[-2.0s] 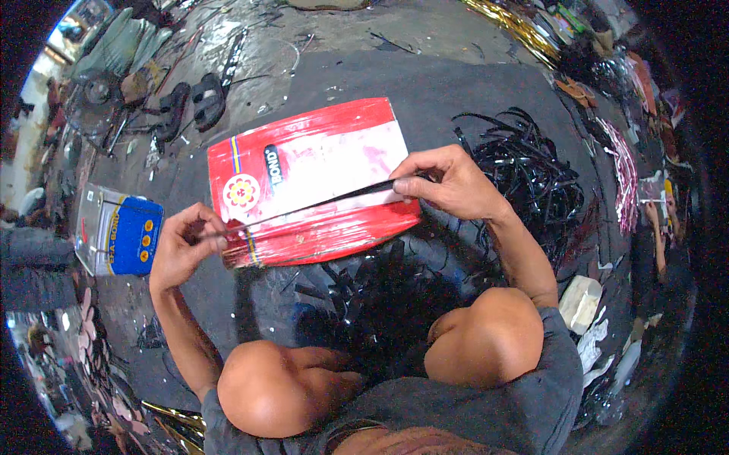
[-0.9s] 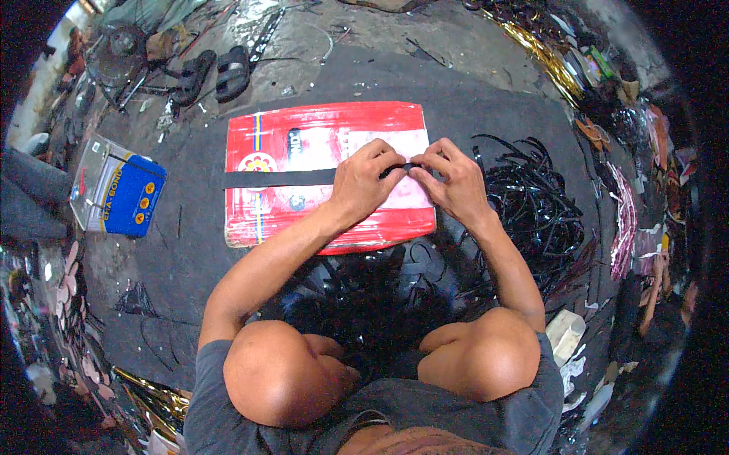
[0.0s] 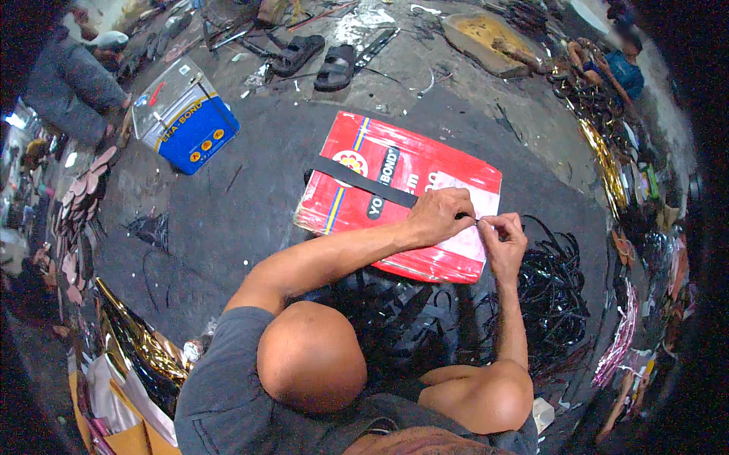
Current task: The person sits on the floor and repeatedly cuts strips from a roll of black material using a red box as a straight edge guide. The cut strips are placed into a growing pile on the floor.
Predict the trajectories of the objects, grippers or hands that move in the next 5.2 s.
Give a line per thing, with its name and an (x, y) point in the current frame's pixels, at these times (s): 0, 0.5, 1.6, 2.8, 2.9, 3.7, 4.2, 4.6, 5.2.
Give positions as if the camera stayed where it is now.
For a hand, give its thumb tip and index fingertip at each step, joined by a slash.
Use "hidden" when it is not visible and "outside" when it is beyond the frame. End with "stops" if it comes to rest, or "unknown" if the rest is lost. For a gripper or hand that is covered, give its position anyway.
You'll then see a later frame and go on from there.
black strip: (387, 192) (394, 194) (389, 208) (479, 255) (480, 254) hidden hidden hidden hidden
black strip: hidden hidden hidden hidden hidden hidden (445, 298) (463, 271) (480, 277)
left hand: (470, 221)/(467, 217) (475, 223)/(472, 219) (481, 227)/(482, 224) (484, 230)/(484, 228) (479, 233)/(484, 230) (416, 334)/(431, 322) (420, 317)/(451, 304) (425, 318)/(449, 290) (380, 325)/(388, 317)
right hand: (482, 225)/(486, 221) (487, 219)/(492, 225) (490, 233)/(491, 235) (486, 242)/(487, 246) (487, 243)/(489, 246) (568, 273)/(569, 276) (451, 306)/(451, 278) (498, 263)/(500, 257) (539, 275)/(546, 261)

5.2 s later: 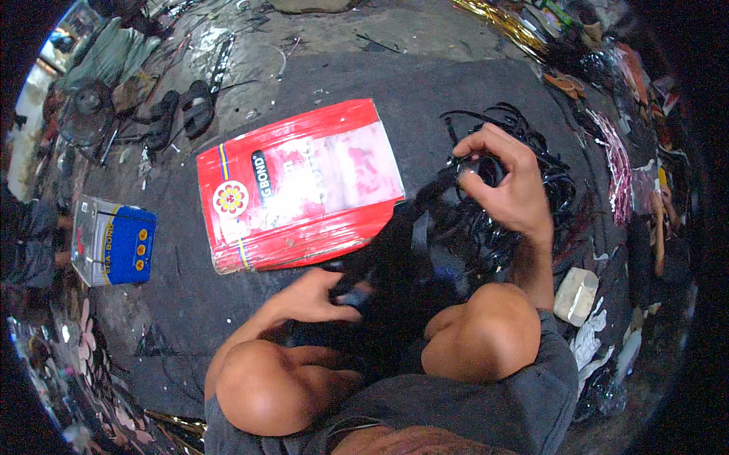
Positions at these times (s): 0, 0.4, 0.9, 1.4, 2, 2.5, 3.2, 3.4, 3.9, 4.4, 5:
black strip: (410, 214) (389, 273) (370, 193) (393, 204) (409, 186) (404, 197) (324, 208) (315, 217) (474, 169) (431, 211) (290, 193)
left hand: (352, 310)/(358, 297) (318, 322)/(321, 312) (391, 234)/(361, 208) (377, 258)/(364, 224) (369, 298)/(377, 285) (373, 236)/(366, 209) (332, 151)/(338, 149) (329, 159)/(334, 153) (341, 337)/(348, 327) (373, 277)/(372, 220) (197, 246)/(193, 245)
right hand: (470, 176)/(467, 157) (471, 234)/(473, 217) (391, 180)/(374, 169) (403, 181)/(401, 149) (491, 82)/(494, 74) (451, 66)/(451, 52) (361, 215)/(364, 169) (375, 198)/(376, 170) (564, 69)/(563, 71) (434, 191)/(438, 176) (388, 145)/(389, 150)

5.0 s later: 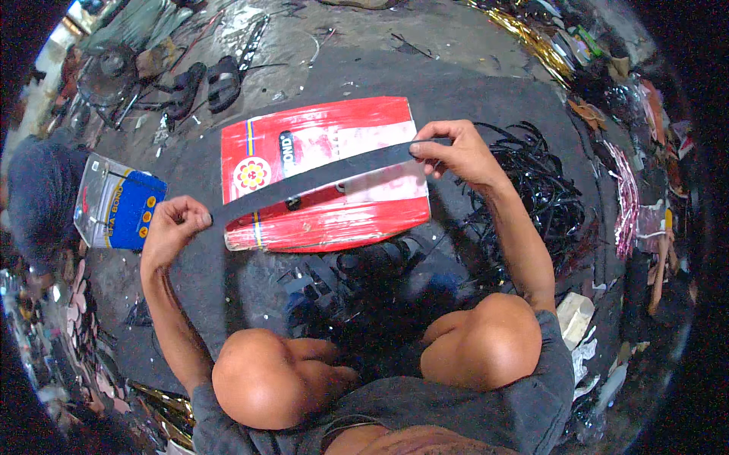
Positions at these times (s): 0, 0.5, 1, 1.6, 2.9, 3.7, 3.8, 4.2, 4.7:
black strip: (313, 179) (291, 172) (307, 167) (306, 165) (317, 175) (339, 165) (342, 164) (337, 165) (435, 174)
left hand: (209, 219)/(205, 218) (356, 147)/(349, 117) (393, 159)/(389, 150) (392, 156)/(388, 151) (411, 157)/(408, 155) stops
right hand: (415, 145)/(415, 150) (394, 152)/(396, 138) (407, 158)/(409, 149) (408, 156)/(410, 146) (416, 124)/(422, 133) (452, 167)/(458, 171) (459, 172)/(465, 174) (416, 120)/(419, 129) (448, 164)/(452, 171)

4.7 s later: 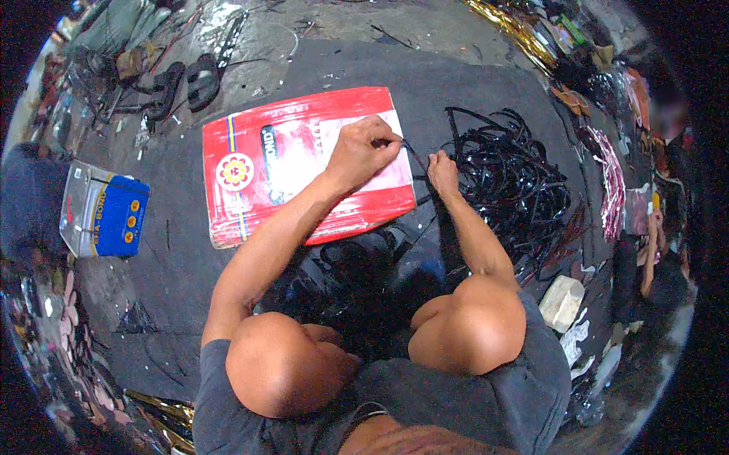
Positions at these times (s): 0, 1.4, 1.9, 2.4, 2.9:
black strip: hidden (376, 250) (438, 186) (473, 141) (367, 175)
left hand: (395, 143)/(394, 141) (366, 239)/(367, 200) (349, 259)/(368, 236) (375, 286)/(390, 263) (360, 195)/(354, 166)
right hand: (432, 153)/(436, 160) (379, 243)/(364, 230) (496, 125)/(496, 120) (498, 121)/(491, 101) (406, 179)/(394, 164)

